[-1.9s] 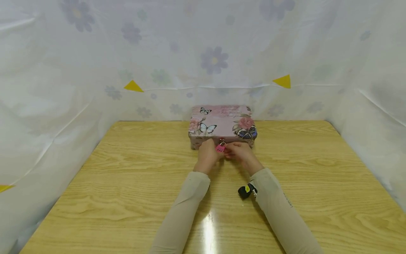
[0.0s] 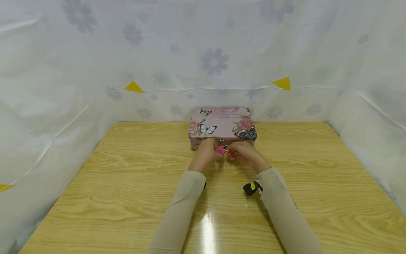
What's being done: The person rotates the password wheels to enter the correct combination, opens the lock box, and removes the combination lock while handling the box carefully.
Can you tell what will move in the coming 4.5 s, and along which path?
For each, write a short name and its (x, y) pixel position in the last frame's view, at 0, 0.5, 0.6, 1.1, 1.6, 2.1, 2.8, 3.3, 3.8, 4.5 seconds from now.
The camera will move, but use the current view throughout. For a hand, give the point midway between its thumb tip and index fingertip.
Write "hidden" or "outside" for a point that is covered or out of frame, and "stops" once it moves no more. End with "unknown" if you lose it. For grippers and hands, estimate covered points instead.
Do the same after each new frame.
pink combination padlock: (221, 150) (222, 152) (223, 151) (223, 150) (223, 147) (226, 145) (247, 152) (260, 156) (264, 156) (265, 157)
left hand: (221, 153) (223, 155) (223, 155) (223, 155) (223, 150) (229, 148) (245, 152) (258, 158) (262, 159) (264, 159)
right hand: (229, 149) (230, 150) (230, 150) (230, 150) (228, 147) (231, 145) (250, 147) (264, 152) (269, 154) (271, 156)

